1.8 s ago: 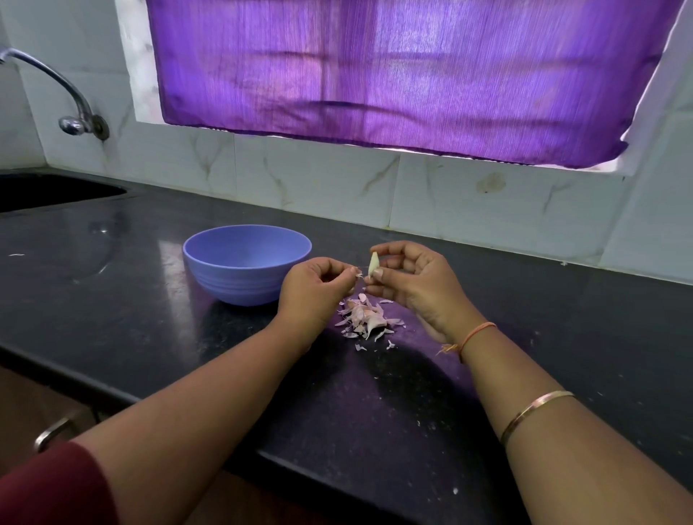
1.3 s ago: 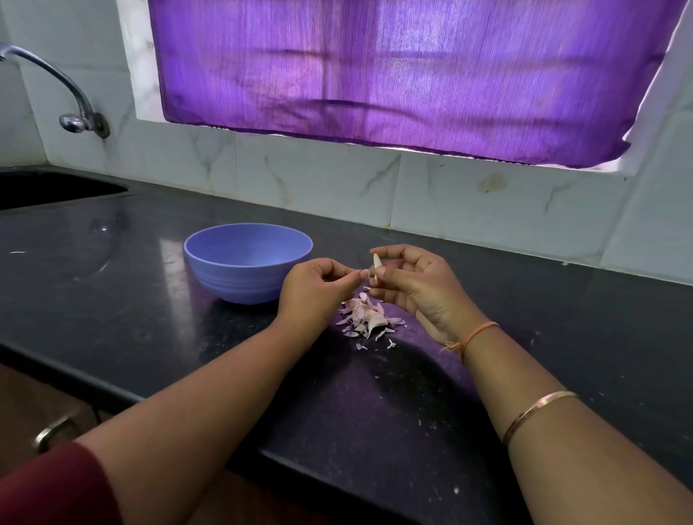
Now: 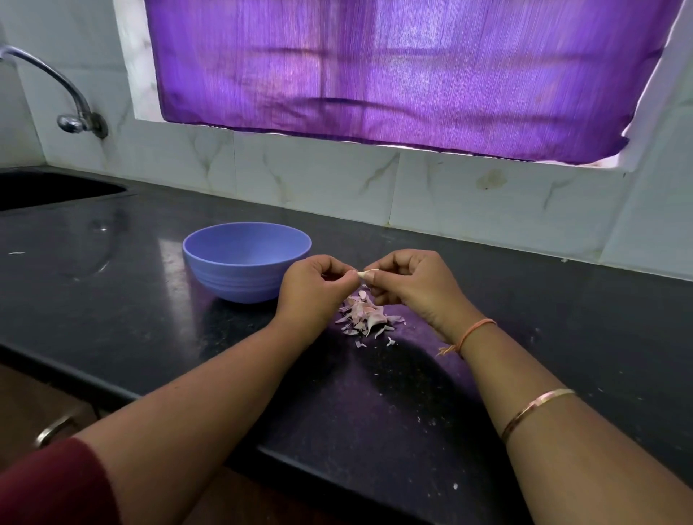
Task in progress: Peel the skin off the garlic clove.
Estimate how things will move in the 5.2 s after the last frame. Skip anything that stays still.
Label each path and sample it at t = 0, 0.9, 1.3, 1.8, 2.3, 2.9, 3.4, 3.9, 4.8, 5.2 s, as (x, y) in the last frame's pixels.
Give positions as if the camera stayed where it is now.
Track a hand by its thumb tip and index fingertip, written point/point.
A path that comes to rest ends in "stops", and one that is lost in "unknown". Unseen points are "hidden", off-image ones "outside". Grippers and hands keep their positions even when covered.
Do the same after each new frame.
plump garlic clove: (365, 275) (382, 281) (380, 280) (373, 264) (379, 256) (371, 270) (370, 270) (371, 274) (372, 278) (373, 268)
left hand: (353, 273)/(359, 277) (364, 276)/(365, 280) (356, 276)/(373, 280) (363, 264)/(364, 285) (353, 257)/(351, 269) (336, 271)/(355, 278) (372, 272)/(369, 282) (374, 275)/(374, 278) (376, 278)/(382, 286) (369, 276)/(379, 291)
right hand: (366, 275)/(365, 276) (376, 265)/(376, 278) (374, 264)/(379, 276) (365, 275)/(363, 272) (373, 264)/(378, 259) (370, 274)/(373, 258) (378, 269)/(366, 259) (365, 261)/(365, 273) (363, 252)/(363, 274) (381, 243)/(354, 262)

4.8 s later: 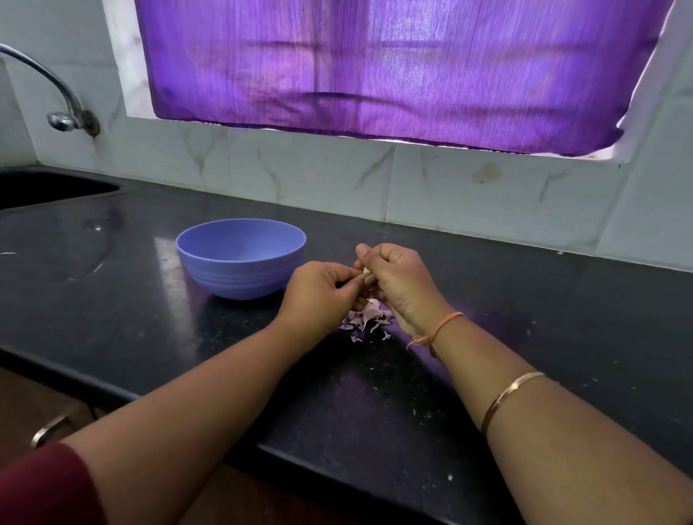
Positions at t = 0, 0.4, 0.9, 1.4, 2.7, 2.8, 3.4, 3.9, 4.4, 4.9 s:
left hand: (371, 272)/(377, 281) (364, 270)/(373, 286) (372, 271)/(378, 276) (368, 263)/(368, 264) (360, 264)/(364, 275) (361, 268)/(365, 278) (365, 267)/(367, 275) (368, 270)/(366, 271) (367, 268)/(367, 274) (372, 273)/(362, 287)
right hand: (357, 246)/(358, 268) (375, 237)/(349, 257) (369, 241)/(359, 262) (373, 249)/(360, 251) (362, 252)/(354, 260) (363, 249)/(357, 262) (380, 228)/(360, 252) (361, 247)/(370, 265) (385, 226)/(364, 252) (362, 245)/(373, 267)

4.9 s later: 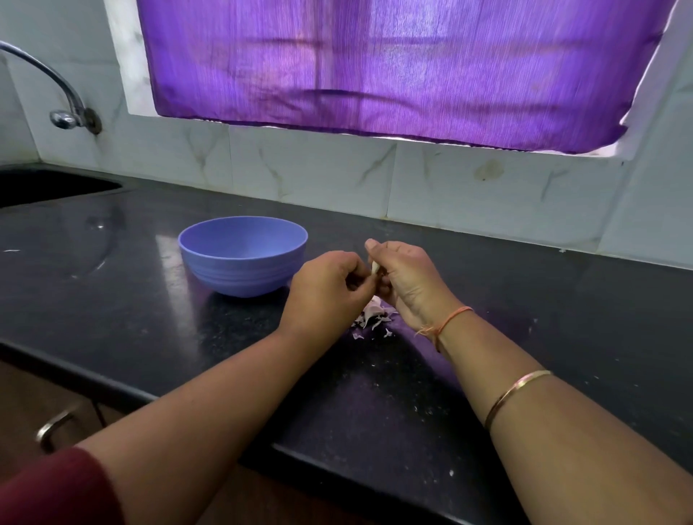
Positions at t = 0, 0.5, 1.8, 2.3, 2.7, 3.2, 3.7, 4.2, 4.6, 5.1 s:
plump garlic clove: (375, 267) (373, 257) (357, 251) (355, 253) (376, 246) (377, 253) (379, 259) (364, 254) (361, 256) (359, 259)
left hand: (373, 271)/(364, 284) (366, 264)/(367, 270) (349, 241)/(353, 273) (341, 238)/(344, 274) (337, 237)/(346, 272) (336, 236)/(343, 269) (337, 235)/(347, 270) (341, 243)/(350, 247) (359, 252)/(359, 255) (353, 256)/(356, 261)
right hand: (364, 242)/(375, 264) (392, 226)/(359, 256) (372, 228)/(380, 263) (362, 237)/(344, 253) (371, 245)/(372, 240) (373, 241)/(374, 262) (400, 208)/(354, 261) (359, 260)/(354, 241) (357, 263)/(362, 256) (361, 271)/(359, 260)

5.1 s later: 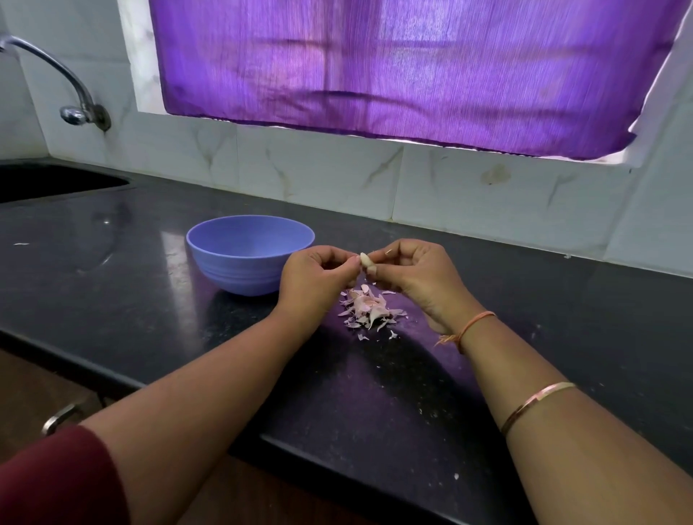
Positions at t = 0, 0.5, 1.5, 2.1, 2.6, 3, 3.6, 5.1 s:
slender garlic clove: hidden hidden hidden hidden (376, 290) (380, 276) (371, 271) hidden
left hand: (360, 257)/(363, 263) (358, 260)/(362, 269) (362, 250)/(366, 276) (353, 263)/(360, 259) (351, 267)/(358, 259) (348, 268)/(361, 258) (369, 275)/(366, 254) (356, 254)/(358, 260)
right hand: (367, 273)/(366, 261) (370, 254)/(372, 249) (373, 266)/(392, 268) (373, 290)/(357, 285) (380, 283)/(367, 283) (396, 277)/(382, 266) (383, 264)/(379, 250) (403, 253)/(396, 254)

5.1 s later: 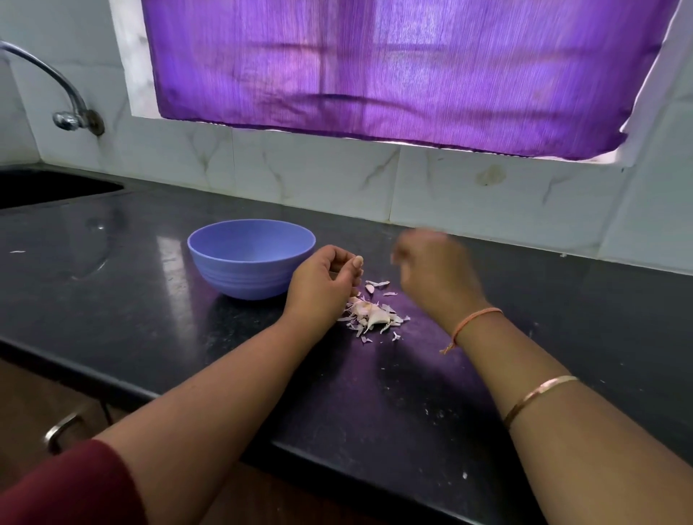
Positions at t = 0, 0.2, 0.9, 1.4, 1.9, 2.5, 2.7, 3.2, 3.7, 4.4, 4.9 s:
small garlic clove: hidden hidden (382, 268) (377, 272) (371, 269) (376, 263) (381, 263) (375, 264) (372, 261) (367, 267) (383, 253)
left hand: (358, 257)/(359, 263) (352, 265)/(358, 257) (367, 271)/(376, 270) (369, 271)/(375, 275) (362, 268)/(368, 273) (354, 266)/(361, 274) (355, 260)/(364, 276) (369, 270)/(373, 264) (365, 260)/(371, 262) (360, 263)/(366, 269) (360, 265)/(362, 272)
right hand: (404, 255)/(396, 256) (399, 281)/(391, 284) (384, 269)/(380, 270) (382, 271)/(375, 269) (375, 263)/(368, 260) (379, 261)/(371, 255) (381, 264)/(371, 258) (375, 266)/(376, 257) (374, 268)/(372, 259) (369, 269)/(365, 264) (385, 252)/(383, 248)

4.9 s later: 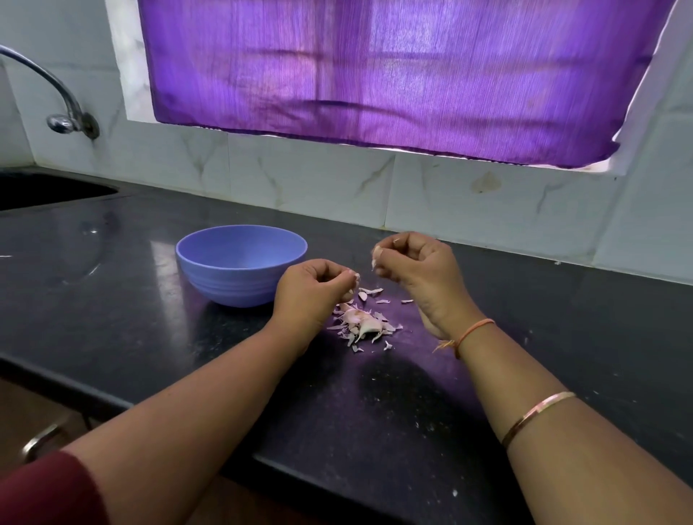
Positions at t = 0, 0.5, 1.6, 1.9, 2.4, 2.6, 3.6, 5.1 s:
small garlic clove: (375, 260) (364, 271) (366, 265) (372, 258) (363, 268) (364, 270) (377, 260) (364, 274)
right hand: (377, 259)/(375, 255) (364, 279)/(364, 271) (368, 263)/(366, 260) (371, 261)/(375, 247) (365, 277)/(362, 267) (365, 277)/(364, 268) (380, 258)/(377, 253) (365, 274)/(360, 273)

